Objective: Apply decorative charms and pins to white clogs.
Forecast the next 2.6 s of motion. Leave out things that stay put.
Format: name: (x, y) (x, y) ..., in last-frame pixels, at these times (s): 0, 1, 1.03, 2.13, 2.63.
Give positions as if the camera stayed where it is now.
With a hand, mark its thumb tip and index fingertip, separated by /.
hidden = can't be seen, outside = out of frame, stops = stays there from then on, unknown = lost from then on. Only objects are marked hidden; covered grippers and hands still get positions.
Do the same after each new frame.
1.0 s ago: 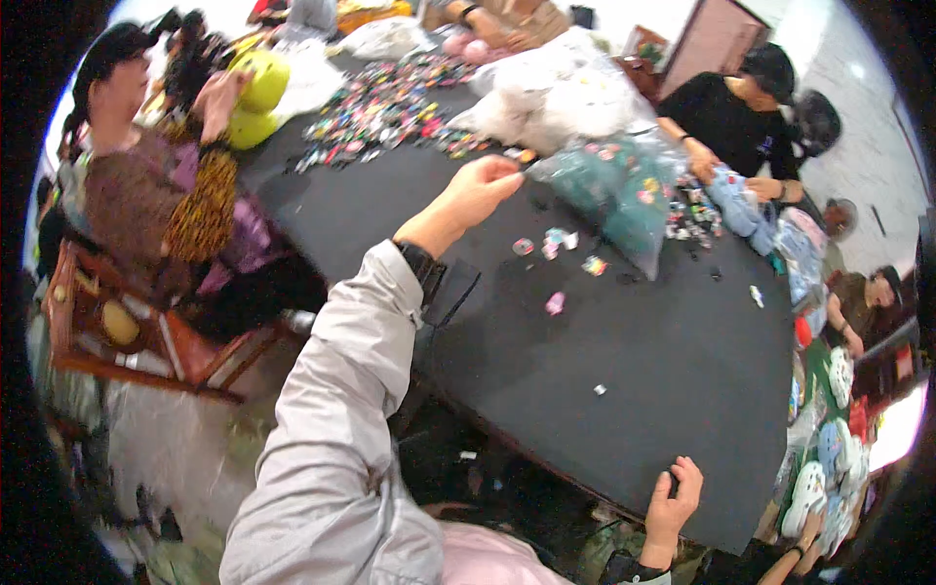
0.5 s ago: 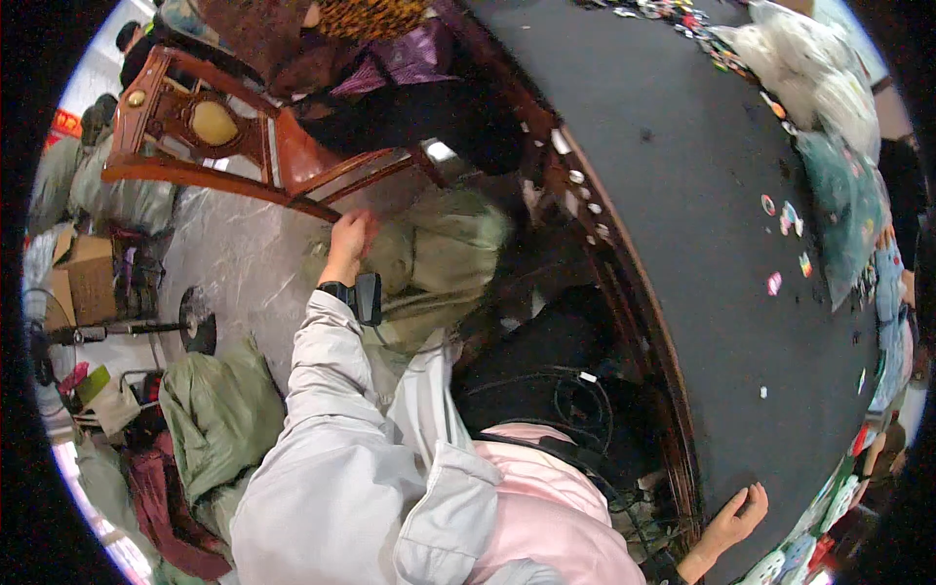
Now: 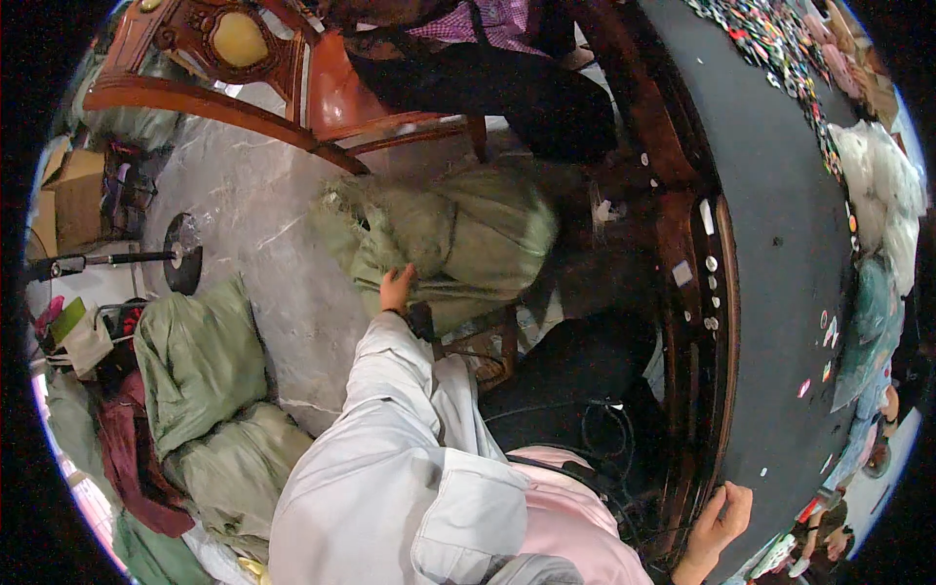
green woven sack: (446, 246) (513, 293) (514, 287) (513, 301) (512, 308)
left hand: (435, 267)/(425, 271) (566, 365)/(576, 358) (558, 325)/(563, 322) (487, 252)/(493, 245) (460, 292)/(447, 274)
right hand: (727, 498)/(730, 494) (642, 436)/(643, 418) (646, 436)/(648, 421) (621, 449)/(623, 419) (649, 440)/(660, 409)

